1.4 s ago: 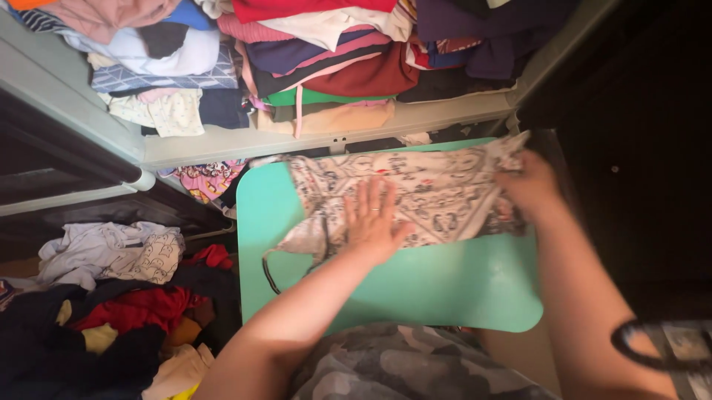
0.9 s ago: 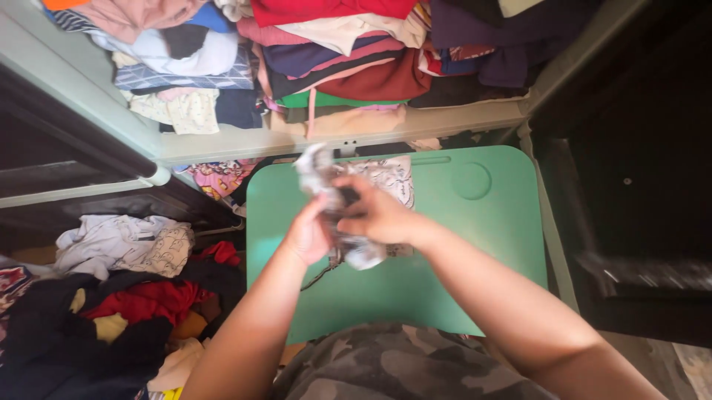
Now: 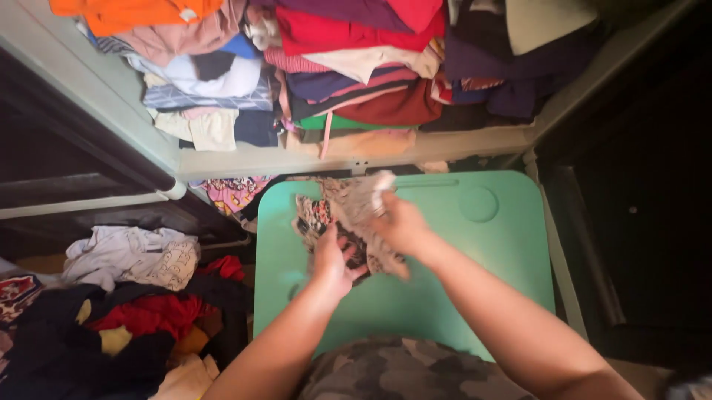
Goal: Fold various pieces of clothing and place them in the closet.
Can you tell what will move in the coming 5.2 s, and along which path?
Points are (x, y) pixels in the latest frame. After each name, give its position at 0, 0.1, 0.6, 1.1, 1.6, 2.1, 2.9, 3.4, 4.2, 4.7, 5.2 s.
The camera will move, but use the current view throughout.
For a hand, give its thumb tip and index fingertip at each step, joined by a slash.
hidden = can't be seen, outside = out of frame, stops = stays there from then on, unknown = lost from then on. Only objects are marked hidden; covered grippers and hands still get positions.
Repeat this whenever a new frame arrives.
white and black patterned top: (350, 222) (344, 221) (307, 223) (241, 138) outside outside outside outside outside stops
red, white and blue patterned garment: (17, 298) (17, 298) (17, 298) (17, 298) (17, 298) (17, 298) (17, 298) (17, 298) (17, 298) outside outside
left hand: (332, 225)/(339, 225) (324, 219)/(351, 219) (283, 213)/(313, 199) (63, 91)/(170, 76) outside outside outside outside outside outside outside
right hand: (372, 217)/(379, 198) (348, 233)/(343, 218) (372, 182)/(355, 186) (284, 83)/(270, 89) outside outside outside outside (184, 242)/(147, 224) (171, 284)/(139, 278) (87, 324)/(56, 320)

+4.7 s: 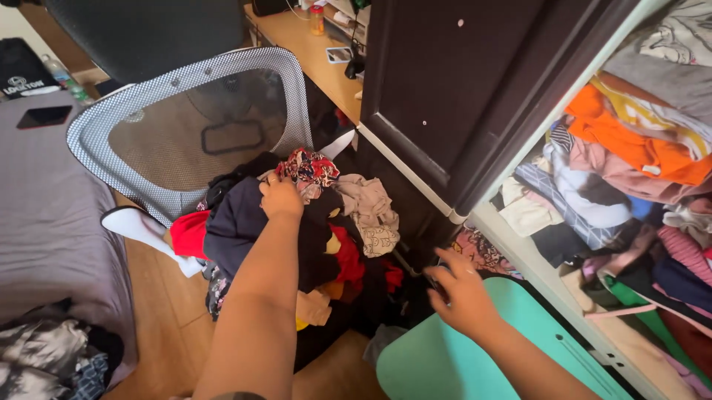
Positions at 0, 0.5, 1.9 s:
red, white and blue patterned garment: (305, 173) (314, 178) (610, 367)
left hand: (297, 196)/(288, 185) (291, 173)/(286, 171) (704, 263)/outside
right hand: (433, 292)/(429, 271) (377, 252)/(373, 235) outside

